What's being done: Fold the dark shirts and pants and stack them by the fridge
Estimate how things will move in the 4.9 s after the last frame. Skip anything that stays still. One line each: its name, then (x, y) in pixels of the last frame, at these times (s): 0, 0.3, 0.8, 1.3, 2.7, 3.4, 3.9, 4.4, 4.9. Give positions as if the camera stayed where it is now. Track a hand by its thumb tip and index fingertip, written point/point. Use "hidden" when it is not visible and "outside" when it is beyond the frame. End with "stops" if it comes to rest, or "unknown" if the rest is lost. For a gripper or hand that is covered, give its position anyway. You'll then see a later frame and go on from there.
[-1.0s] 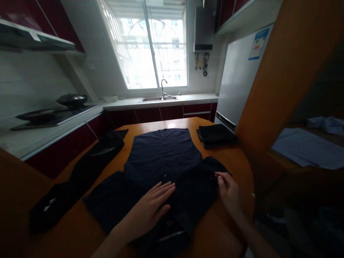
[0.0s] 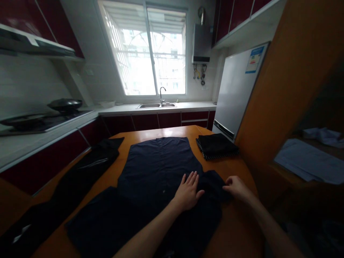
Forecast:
left hand: (204, 191)/(200, 176) (204, 191)/(201, 176) (203, 190)/(201, 176) (185, 167)/(192, 168) (216, 218)/(218, 215) (220, 222)/(221, 215) (219, 235)/(217, 232) (211, 194)/(211, 182) (195, 187)/(199, 175)
right hand: (225, 187)/(226, 186) (225, 189)/(225, 186) (225, 187)/(222, 187) (197, 173)/(194, 170) (202, 169)/(200, 166) (207, 163)/(204, 164) (205, 171)/(205, 172) (209, 169)/(209, 171) (196, 184)/(195, 172)

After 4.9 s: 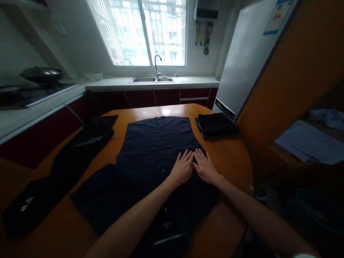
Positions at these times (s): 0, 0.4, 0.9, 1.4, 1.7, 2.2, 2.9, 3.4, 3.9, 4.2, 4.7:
right hand: (193, 162)/(192, 151) (198, 158)/(199, 147) (199, 178)/(199, 161) (205, 174)/(202, 161) (197, 159)/(198, 149) (214, 149)/(211, 144) (205, 154)/(204, 147) (201, 159)/(198, 148) (198, 163)/(195, 152) (198, 162)/(197, 151) (203, 155)/(204, 144)

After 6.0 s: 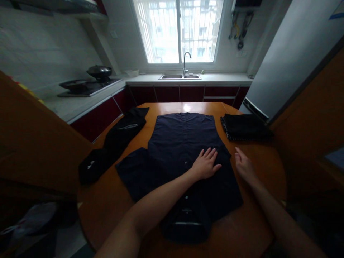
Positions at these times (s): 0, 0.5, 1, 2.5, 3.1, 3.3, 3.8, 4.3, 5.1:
left hand: (221, 166)/(218, 152) (221, 166)/(218, 153) (217, 155)/(217, 147) (115, 168)/(116, 164) (167, 168)/(170, 164) (174, 174)/(178, 172) (151, 145)/(151, 144) (152, 148)/(149, 142) (144, 190)/(144, 184)
right hand: (236, 153)/(235, 147) (234, 154)/(231, 150) (231, 156)/(231, 151) (150, 174)/(148, 162) (161, 148)/(159, 151) (164, 157)/(162, 148) (163, 156)/(159, 146) (161, 155)/(160, 143) (165, 158)/(159, 155)

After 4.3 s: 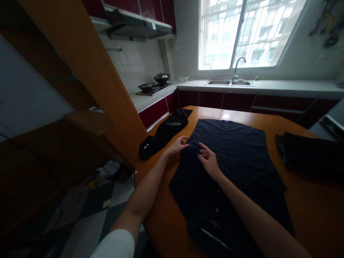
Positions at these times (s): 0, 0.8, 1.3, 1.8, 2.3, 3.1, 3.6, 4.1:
left hand: (190, 145)/(188, 139) (179, 179)/(180, 174) (171, 182)/(178, 182) (191, 161)/(193, 151) (187, 155)/(191, 146) (195, 162)/(199, 153) (198, 179)/(207, 170) (182, 180)/(187, 179)
right hand: (198, 155)/(199, 143) (200, 159)/(195, 155) (200, 156)/(196, 147) (201, 160)/(196, 156) (199, 160)/(194, 150) (251, 148)/(247, 140) (253, 173)/(257, 163) (264, 173)/(267, 166)

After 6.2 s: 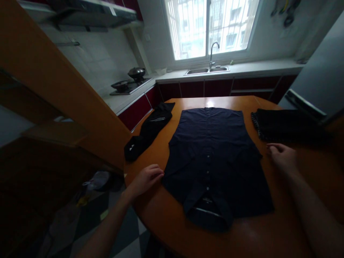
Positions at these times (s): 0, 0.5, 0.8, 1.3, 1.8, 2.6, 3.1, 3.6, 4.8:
left hand: (163, 174)/(164, 177) (186, 143)/(187, 138) (189, 147)/(188, 138) (193, 154)/(193, 143) (187, 146)/(184, 137) (191, 149)/(186, 140) (190, 148)/(184, 139) (189, 147)/(186, 139) (195, 156)/(196, 143)
right hand: (270, 148)/(266, 147) (259, 149)/(258, 148) (256, 147)/(255, 146) (244, 147)/(242, 140) (233, 153)/(237, 144) (234, 154)/(236, 145) (241, 148)/(241, 140) (288, 140)/(289, 131) (239, 149)/(238, 137)

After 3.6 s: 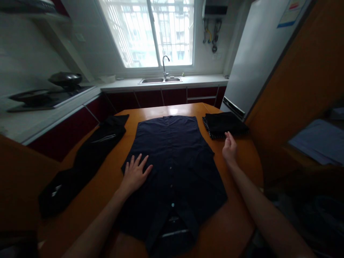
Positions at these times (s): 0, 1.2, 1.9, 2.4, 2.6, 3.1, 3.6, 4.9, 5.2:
left hand: (151, 166)/(147, 156) (159, 174)/(157, 158) (157, 173)/(160, 160) outside/(174, 211) outside/(169, 217) (149, 238)/(166, 221) (159, 204)/(159, 200) (157, 239)/(169, 226) (159, 243)/(168, 233)
right hand: (228, 138)/(227, 131) (197, 154)/(195, 143) (190, 166)/(188, 154) (192, 250)/(176, 213) (197, 253)/(179, 215) (196, 228)/(184, 220) (191, 196)/(191, 192) (195, 231)/(187, 230) (193, 226)/(189, 229)

